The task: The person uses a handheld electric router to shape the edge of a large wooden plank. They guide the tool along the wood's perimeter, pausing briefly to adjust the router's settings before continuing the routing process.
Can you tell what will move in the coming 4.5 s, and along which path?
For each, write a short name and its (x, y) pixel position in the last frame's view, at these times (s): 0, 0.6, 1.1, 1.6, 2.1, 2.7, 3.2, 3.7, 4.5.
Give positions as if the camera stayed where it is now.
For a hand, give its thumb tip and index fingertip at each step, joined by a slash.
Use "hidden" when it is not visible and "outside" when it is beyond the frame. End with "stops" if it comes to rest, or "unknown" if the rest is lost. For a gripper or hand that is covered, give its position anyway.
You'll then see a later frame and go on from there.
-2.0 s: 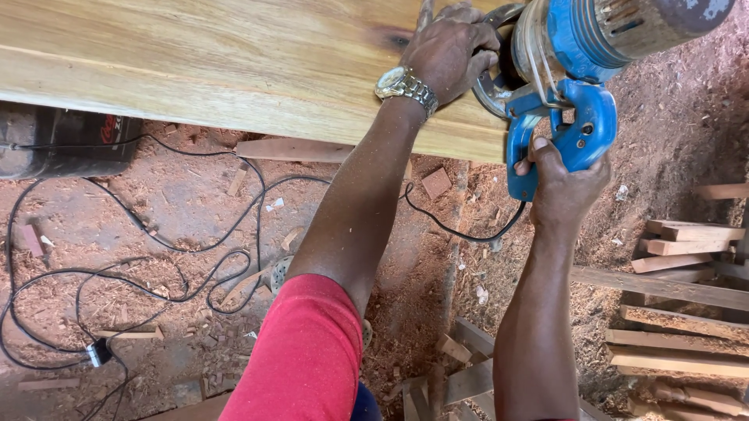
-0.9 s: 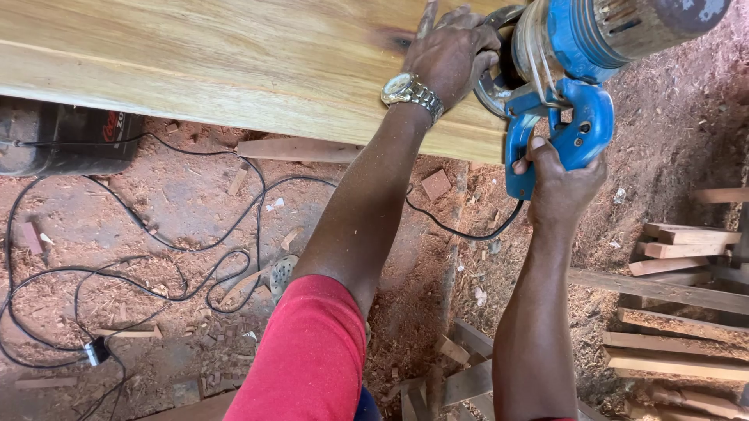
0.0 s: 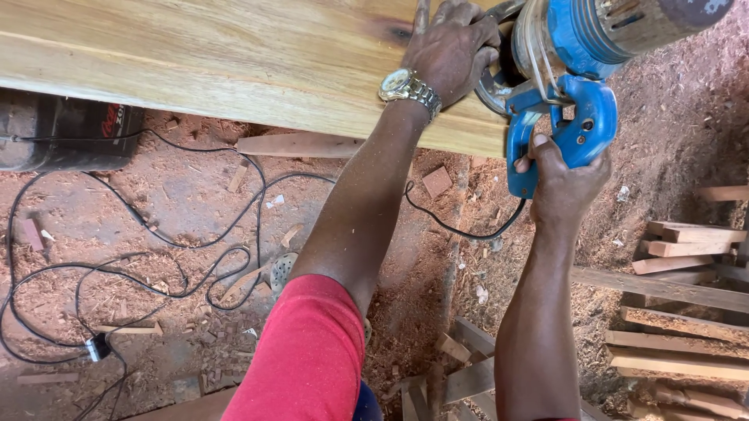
right hand: (540, 135)/(563, 118) (540, 134)/(564, 118) (541, 133)/(564, 116) (535, 138)/(561, 122) (531, 145)/(552, 132) (533, 144)/(551, 131) (533, 140)/(554, 122) stops

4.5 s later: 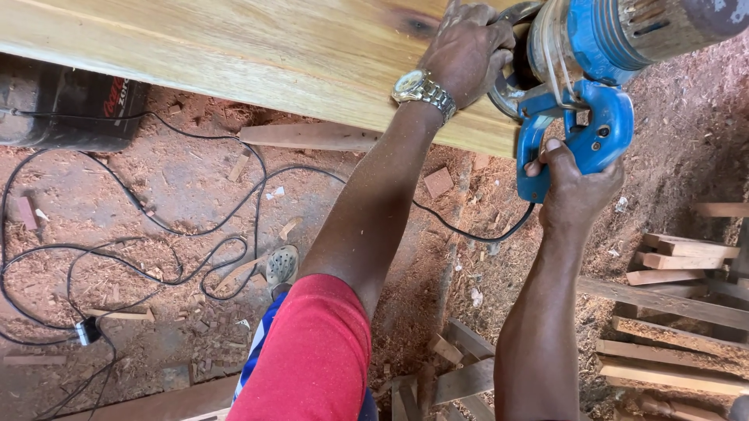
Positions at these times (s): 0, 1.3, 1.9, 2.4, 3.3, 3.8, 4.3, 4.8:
right hand: (554, 142)/(577, 126) (555, 143)/(575, 127) (557, 139)/(580, 121) (549, 143)/(574, 128) (549, 152)/(573, 140) (550, 153)/(572, 143) (550, 147)/(575, 131) (551, 142)/(578, 126)

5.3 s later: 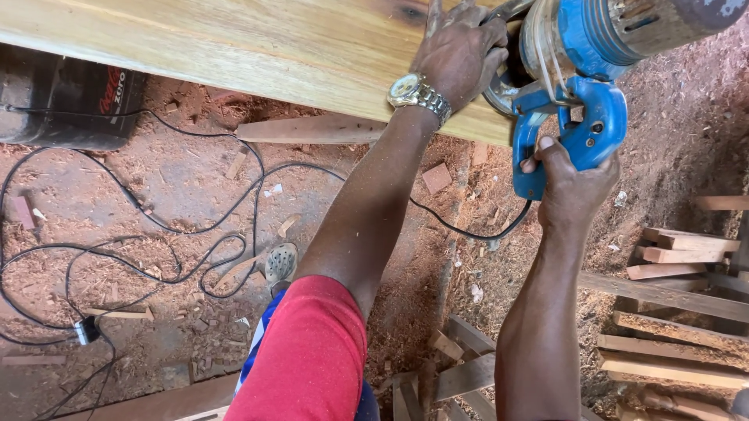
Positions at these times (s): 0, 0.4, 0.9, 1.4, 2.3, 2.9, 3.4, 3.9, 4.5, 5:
blue electric router: (583, 48) (584, 46) (584, 50) (586, 57) (591, 64) (587, 62) stops
left hand: (503, 53)/(501, 33) (505, 52)/(503, 36) (504, 54)/(503, 40) (506, 61)/(504, 52) (509, 69)/(507, 58) (504, 65)/(504, 56) (504, 65)/(504, 59) (501, 66)/(502, 62) (500, 64)/(500, 58) (501, 66)/(497, 54)
right hand: (547, 139)/(571, 127) (550, 135)/(580, 118) (548, 143)/(572, 129) (541, 150)/(562, 141) (538, 156)/(566, 145) (540, 152)/(562, 143) (537, 154)/(563, 142) (538, 159)/(561, 146) (545, 155)/(561, 145) (544, 154)/(565, 142)

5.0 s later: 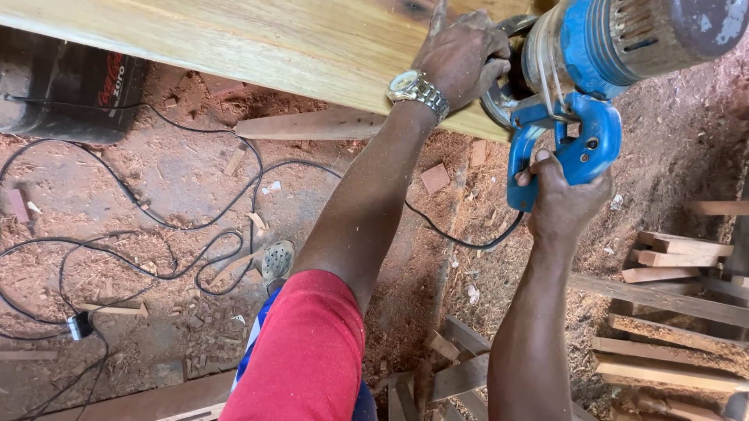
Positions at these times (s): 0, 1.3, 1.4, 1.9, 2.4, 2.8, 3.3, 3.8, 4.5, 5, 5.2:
blue electric router: (585, 61) outside (748, 123) (685, 108) (716, 91) (635, 61) (640, 61) (570, 51) (555, 51) stops
left hand: (504, 65)/(501, 52) (472, 56)/(485, 44) (475, 56)/(490, 43) (479, 52)/(491, 47) (478, 47)/(487, 42) (476, 51)/(487, 38) (458, 49)/(472, 31) (493, 81)/(488, 35) (484, 66)/(483, 53) stops
right hand: (546, 153)/(567, 141) (681, 216)/(727, 202) (666, 215)/(708, 203) (619, 195)/(648, 191) (634, 192)/(665, 171) (575, 157)/(615, 137) (587, 165)/(619, 142) (544, 147)/(573, 117) (533, 140)/(562, 116) (534, 142)/(572, 119) (534, 138)/(561, 126)

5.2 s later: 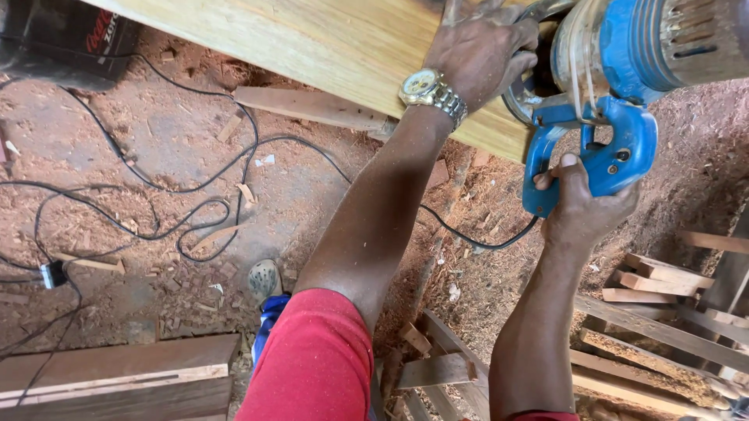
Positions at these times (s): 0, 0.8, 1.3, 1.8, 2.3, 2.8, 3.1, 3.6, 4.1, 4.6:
right hand: (571, 155)/(604, 146) (566, 163)/(602, 147) (567, 166)/(602, 150) (568, 161)/(603, 150) (564, 163)/(597, 147) (566, 160)/(597, 149) (564, 162)/(600, 149) (567, 159)/(602, 151) (570, 159)/(603, 149) (567, 166)/(625, 131)

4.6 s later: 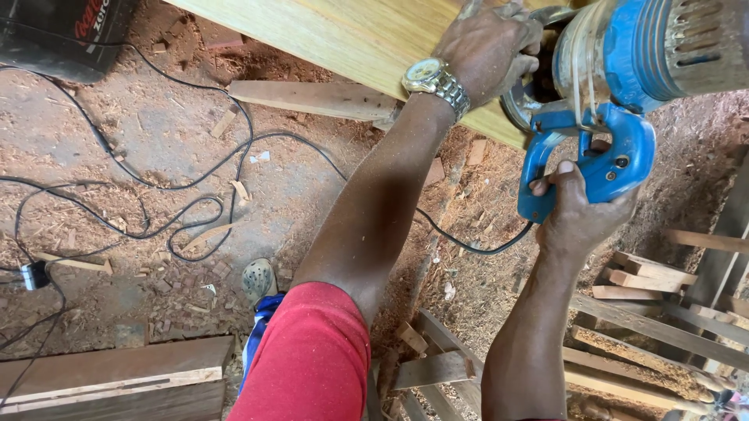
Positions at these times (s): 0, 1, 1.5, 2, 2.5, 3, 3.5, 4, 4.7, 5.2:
blue electric router: (623, 67) (743, 204) (695, 236) (735, 177) outside outside outside outside outside (735, 9)
left hand: (536, 63)/(525, 51) (485, 24)/(512, 5) (494, 21)/(518, 2) (501, 14)/(525, 2) (409, 188)/(421, 184) (553, 82)/(532, 68) (672, 15)/(651, 26) outside (389, 239)/(390, 236) (444, 228)/(427, 211)
right hand: (566, 166)/(623, 132) (703, 288)/(748, 267) (662, 307)/(696, 292) (697, 258)/(722, 244) outside/(734, 132) (661, 78)/(652, 86) (667, 90)/(602, 106) outside outside outside

